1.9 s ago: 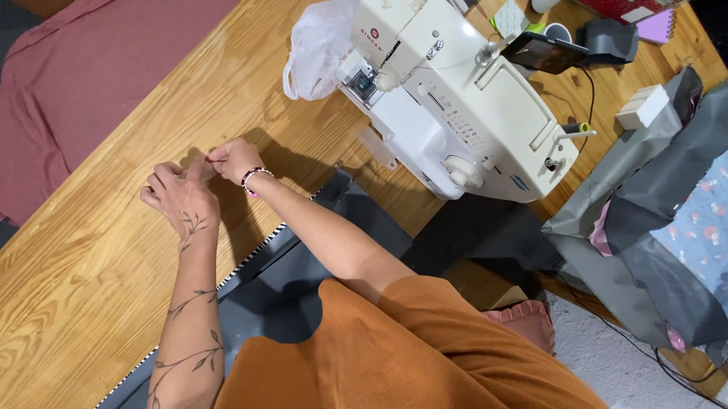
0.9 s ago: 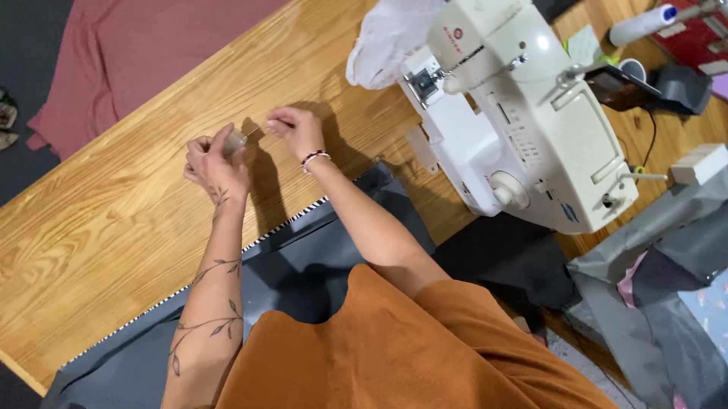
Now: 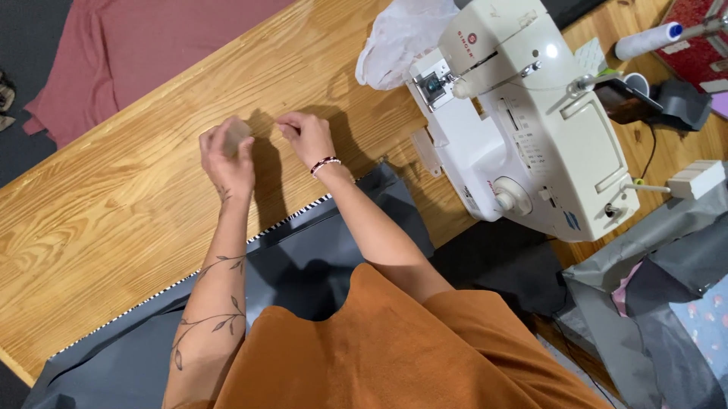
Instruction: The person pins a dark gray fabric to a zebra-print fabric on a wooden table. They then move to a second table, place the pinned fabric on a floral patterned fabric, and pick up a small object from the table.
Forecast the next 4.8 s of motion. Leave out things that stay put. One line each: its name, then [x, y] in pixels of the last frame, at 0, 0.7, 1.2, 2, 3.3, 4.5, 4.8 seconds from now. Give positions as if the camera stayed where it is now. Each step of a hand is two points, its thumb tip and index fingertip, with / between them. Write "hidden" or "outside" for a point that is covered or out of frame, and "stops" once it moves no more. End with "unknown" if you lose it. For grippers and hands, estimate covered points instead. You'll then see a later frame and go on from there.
small translucent pin container: [234, 135] [201, 127] stops
dark gray fabric layered with zebra-print fabric: [262, 284] [262, 284] [262, 284] [207, 322] [210, 322] [204, 328] [200, 332]
left hand: [251, 137]/[233, 118] [212, 140]/[172, 130] [278, 199]/[274, 189] [300, 207]/[298, 207] [293, 225]/[275, 210] [296, 218]/[292, 209] [287, 219]/[285, 213]
right hand: [281, 126]/[275, 118] [307, 115]/[297, 110] [290, 113]/[290, 106] [287, 127]/[287, 119] [373, 178]/[373, 177] stops

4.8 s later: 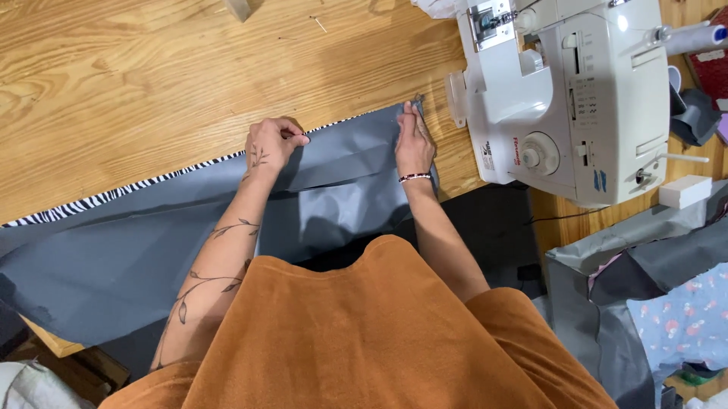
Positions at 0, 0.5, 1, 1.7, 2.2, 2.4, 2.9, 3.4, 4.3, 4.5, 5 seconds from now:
dark gray fabric layered with zebra-print fabric: [210, 222] [207, 221] [212, 217] [213, 222] [212, 222] [212, 225] [207, 226] [211, 225] [230, 219] [229, 220] [214, 229]
left hand: [305, 141]/[304, 135] [302, 137]/[301, 136] [303, 138]/[298, 136] [300, 139]/[297, 137] [300, 139]/[298, 139] [302, 142]/[300, 142] [297, 144]/[304, 141] [298, 142]/[305, 141] [189, 182]/[185, 171] [180, 180]/[177, 176] [168, 182]/[169, 179]
right hand: [399, 122]/[400, 121] [400, 122]/[401, 121] [401, 121]/[402, 121] [317, 133]/[316, 130] [322, 137]/[320, 133] [320, 137]/[318, 134] [315, 139]/[316, 139] [309, 147]/[313, 128] [303, 60]/[292, 55] [298, 98]/[299, 98] [308, 160]/[300, 155]

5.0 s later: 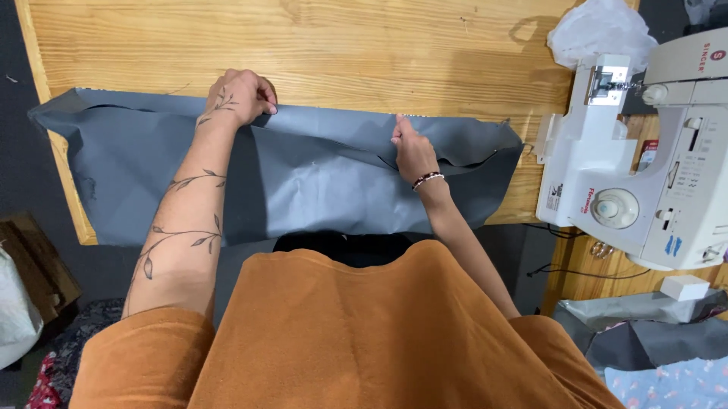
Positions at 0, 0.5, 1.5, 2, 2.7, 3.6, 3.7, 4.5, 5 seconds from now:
dark gray fabric layered with zebra-print fabric: [290, 170] [284, 168] [283, 171] [283, 173] [281, 173] [288, 177] [288, 176] [306, 172] [289, 175]
left hand: [270, 110]/[273, 107] [257, 106]/[266, 108] [258, 107]/[265, 112] [258, 107]/[264, 113] [259, 108]/[264, 107] [224, 116]/[227, 105] [208, 115]/[214, 103] [117, 109]/[112, 94] [105, 111]/[90, 102]
right hand: [400, 139]/[396, 132] [399, 141]/[396, 131] [294, 112]/[295, 107] [292, 121]/[290, 115] [283, 117]/[280, 114] [435, 46]/[446, 43] [451, 39]/[465, 40] [278, 84]/[278, 77] [235, 132]/[237, 130]

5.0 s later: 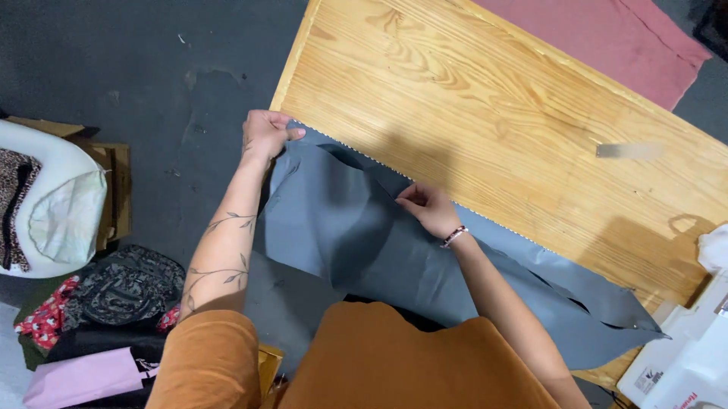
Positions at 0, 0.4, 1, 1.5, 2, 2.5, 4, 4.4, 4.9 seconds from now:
dark gray fabric layered with zebra-print fabric: [427, 256] [428, 261] [420, 253] [393, 243] [387, 244] [386, 246] [427, 252] [434, 258] [438, 262]
left hand: [299, 134]/[291, 122] [301, 127]/[292, 119] [296, 131]/[284, 115] [294, 127]/[283, 114] [294, 129]/[279, 121] [286, 128]/[277, 116] [277, 118]/[274, 109] [284, 116]/[279, 108] [412, 189]/[416, 177]
right hand: [398, 200]/[399, 197] [398, 203]/[402, 203] [386, 178]/[390, 177] [311, 145]/[316, 141] [309, 143]/[312, 140] [307, 142]/[307, 140] [392, 195]/[391, 181] [414, 202]/[413, 189] [412, 198]/[413, 186]

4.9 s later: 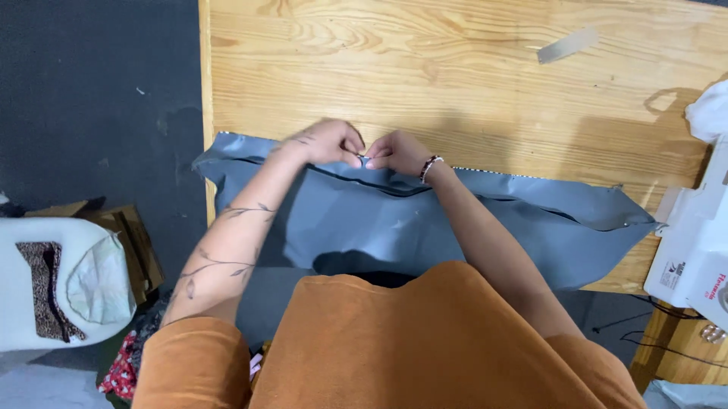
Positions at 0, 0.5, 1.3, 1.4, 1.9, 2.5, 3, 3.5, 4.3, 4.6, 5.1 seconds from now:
left hand: [357, 160]/[360, 147] [346, 155]/[348, 153] [343, 152]/[350, 153] [344, 153]/[349, 154] [343, 153]/[348, 153] [343, 154]/[348, 155] [343, 157]/[348, 156] [341, 155]/[348, 156] [343, 156]/[351, 156] [305, 162]/[310, 154] [247, 154]/[251, 145]
right hand: [368, 168]/[367, 157] [366, 163]/[366, 153] [395, 166]/[394, 149] [399, 165]/[398, 152] [357, 162]/[358, 156] [356, 161]/[356, 157] [355, 159]/[354, 158] [354, 159]/[354, 158] [347, 165]/[362, 145] [350, 169]/[349, 158] [334, 164]/[329, 155]

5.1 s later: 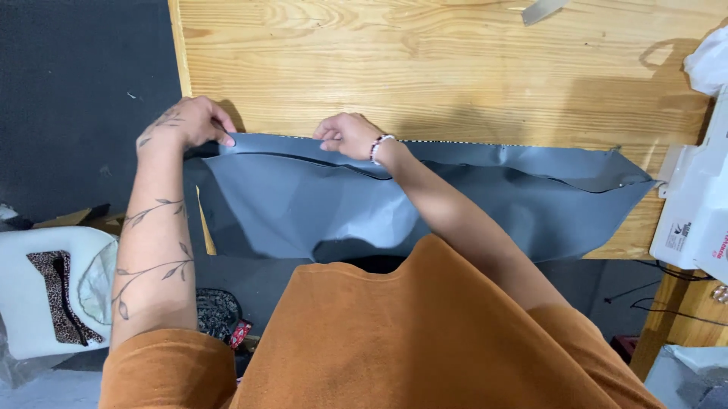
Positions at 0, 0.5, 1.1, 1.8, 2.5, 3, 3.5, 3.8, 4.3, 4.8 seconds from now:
dark gray fabric layered with zebra-print fabric: [398, 201] [382, 198] [405, 200] [403, 202] [406, 201] [409, 200] [408, 200] [410, 199] [404, 197] [400, 200]
left hand: [232, 144]/[236, 135] [227, 142]/[231, 134] [343, 139]/[342, 133] [348, 144]/[349, 138] [424, 150]/[425, 143] stops
right hand: [322, 147]/[316, 139] [288, 139]/[286, 132] [386, 156]/[384, 143] [461, 154]/[456, 144] [468, 157]/[463, 144] [446, 151]/[444, 142] [580, 47]/[599, 37] [575, 48]/[580, 52] [504, 99]/[505, 96] [435, 154]/[434, 149]

